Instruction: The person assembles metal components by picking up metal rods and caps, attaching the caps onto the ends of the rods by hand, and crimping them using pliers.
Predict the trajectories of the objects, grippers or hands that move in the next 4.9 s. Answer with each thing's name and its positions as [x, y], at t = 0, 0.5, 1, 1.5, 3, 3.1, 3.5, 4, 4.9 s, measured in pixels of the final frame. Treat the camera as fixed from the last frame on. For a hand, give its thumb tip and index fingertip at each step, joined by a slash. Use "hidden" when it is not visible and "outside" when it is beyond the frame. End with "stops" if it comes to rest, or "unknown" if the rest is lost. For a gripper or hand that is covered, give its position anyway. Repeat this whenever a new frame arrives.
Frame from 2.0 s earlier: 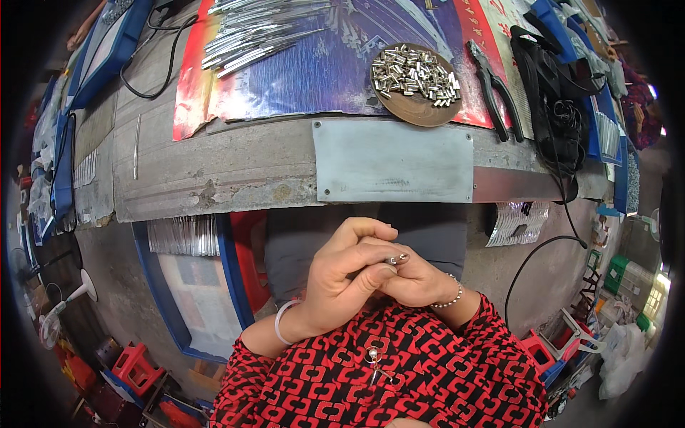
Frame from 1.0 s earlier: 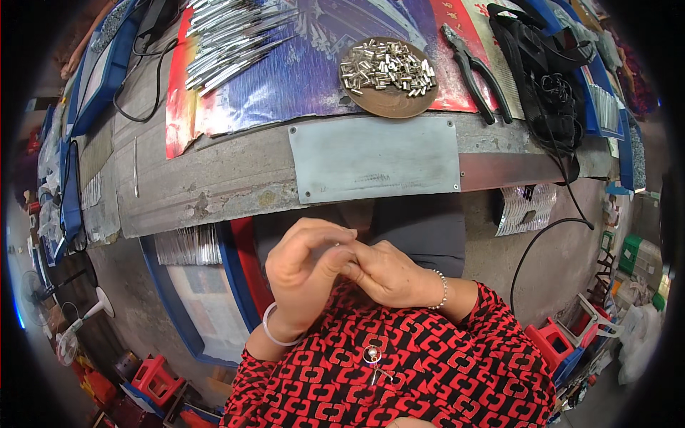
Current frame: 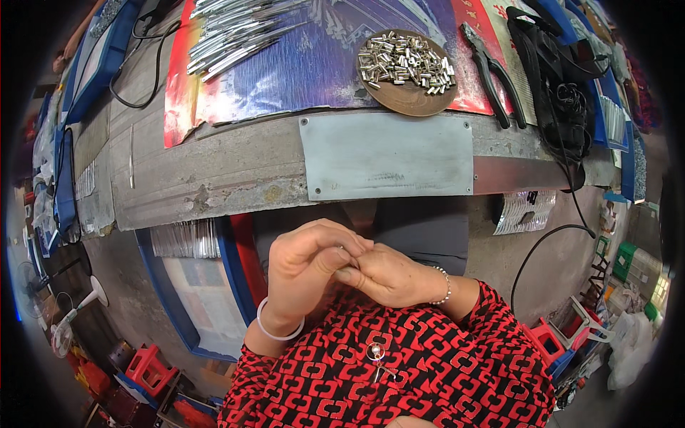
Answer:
thin metal rod with cap: [344, 251] [352, 242] [373, 289] [364, 249] [371, 278] [371, 276] [369, 276] [378, 273] [367, 231]
left hand: [351, 252]/[354, 252] [354, 243]/[370, 251] [370, 273]/[390, 295] [367, 254]/[374, 260] [367, 277]/[380, 299] [367, 275]/[380, 298] unknown
right hand: [338, 280]/[335, 268] [347, 263]/[351, 289] [380, 264]/[376, 260] [369, 242]/[368, 240] [397, 238]/[390, 241] [397, 237]/[390, 240] [386, 250]/[389, 248] [393, 249]/[397, 244] [502, 108]/[508, 106]

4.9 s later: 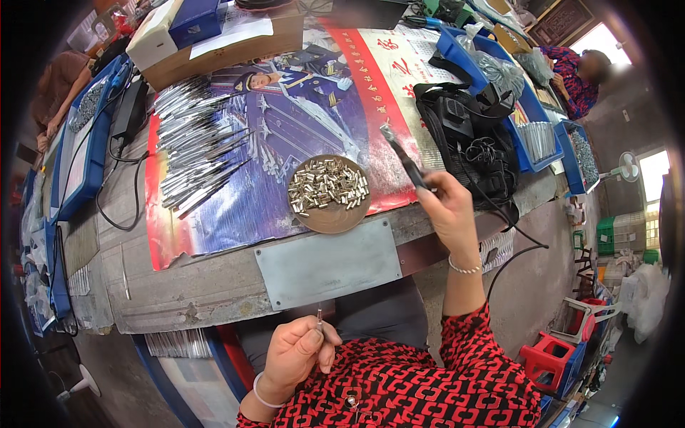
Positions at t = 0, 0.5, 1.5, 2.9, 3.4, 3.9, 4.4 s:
black-handled pliers: [410, 166] [373, 303] [344, 326] [337, 339] [335, 333] [414, 181] [396, 182]
thin metal rod with cap: [319, 326] [314, 324] [309, 330] [304, 348] [308, 334] [305, 354] [333, 337]
left hand: [312, 332]/[333, 339] [307, 331]/[329, 329] [307, 335]/[319, 334] [305, 344]/[316, 360] [308, 335]/[316, 344] [288, 341]/[315, 341] [324, 334]/[347, 337]
right hand: [416, 194]/[423, 187] [399, 343]/[385, 344] [356, 358]/[348, 350] [346, 360]/[342, 346] [340, 360]/[340, 347] [404, 209]/[419, 201] [342, 321]/[332, 310]

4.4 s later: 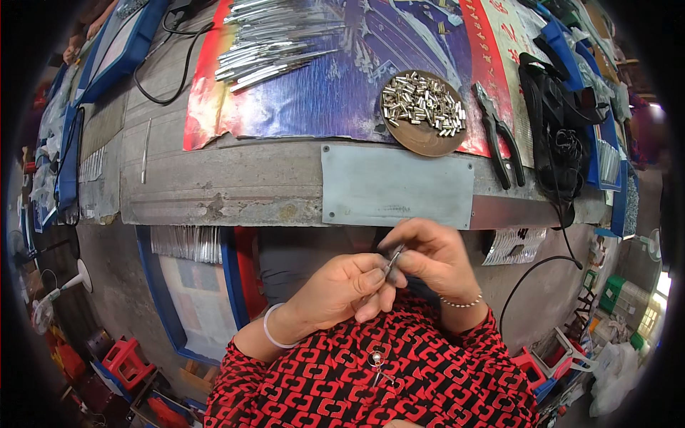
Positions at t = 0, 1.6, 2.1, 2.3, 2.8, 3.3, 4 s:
black-handled pliers: [496, 131] [496, 131] [496, 131] [496, 131] [496, 131] [496, 131] [551, 218]
thin metal rod with cap: [385, 272] [372, 284] [373, 283] [373, 283] [374, 281] [379, 273] [385, 252]
right hand: [403, 255]/[395, 240] [394, 254]/[388, 256] [396, 256]/[390, 256] [396, 256]/[391, 257] [388, 263]/[391, 261] [452, 219]/[457, 202] [550, 265]/[520, 262]

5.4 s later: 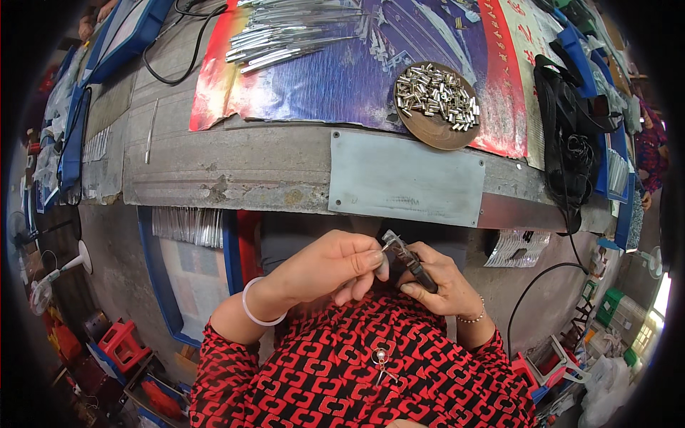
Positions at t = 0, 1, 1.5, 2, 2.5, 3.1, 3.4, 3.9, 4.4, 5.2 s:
black-handled pliers: [410, 263] [395, 274] [399, 270] [392, 261] [386, 277] [389, 270] [444, 252] [512, 117] [513, 123] [513, 123]
thin metal rod with cap: [378, 255] [361, 268] [353, 272] [361, 248] [342, 285] [356, 264] [330, 242] [375, 277] [391, 275] [383, 271]
left hand: [381, 256]/[384, 279] [365, 267]/[363, 288] [364, 257]/[365, 271] [363, 254]/[354, 253] [349, 266]/[356, 288] [361, 261]/[363, 279] [323, 239]/[347, 251] [371, 279]/[391, 286] [386, 267]/[397, 291] [383, 270]/[389, 294]
right hand: [404, 291]/[404, 279] [395, 299]/[397, 289] [397, 294]/[404, 286] [393, 288]/[399, 281] [391, 302]/[397, 293] [390, 297]/[392, 289] [428, 291]/[427, 281] [504, 136]/[523, 128] [404, 263]/[395, 264] [401, 249]/[397, 249]

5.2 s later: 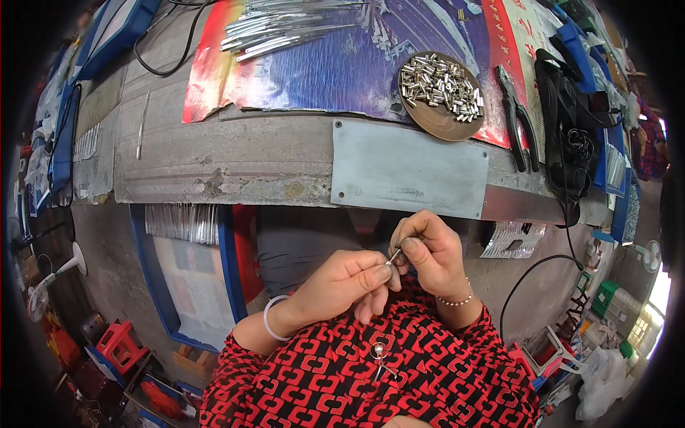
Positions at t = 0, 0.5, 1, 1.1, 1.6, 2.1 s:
thin metal rod with cap: [386, 265] [377, 269] [300, 256] [243, 244] [196, 212] hidden
left hand: [386, 265]/[393, 289] [375, 269]/[384, 294] [298, 256]/[315, 261] [246, 250]/[256, 242] [199, 218]/[193, 214] [438, 334]/[471, 311]
right hand: [405, 243]/[400, 243] [396, 248]/[391, 244] [455, 218]/[446, 215] [436, 220]/[426, 220] [390, 226]/[392, 225] [262, 263]/[258, 268]

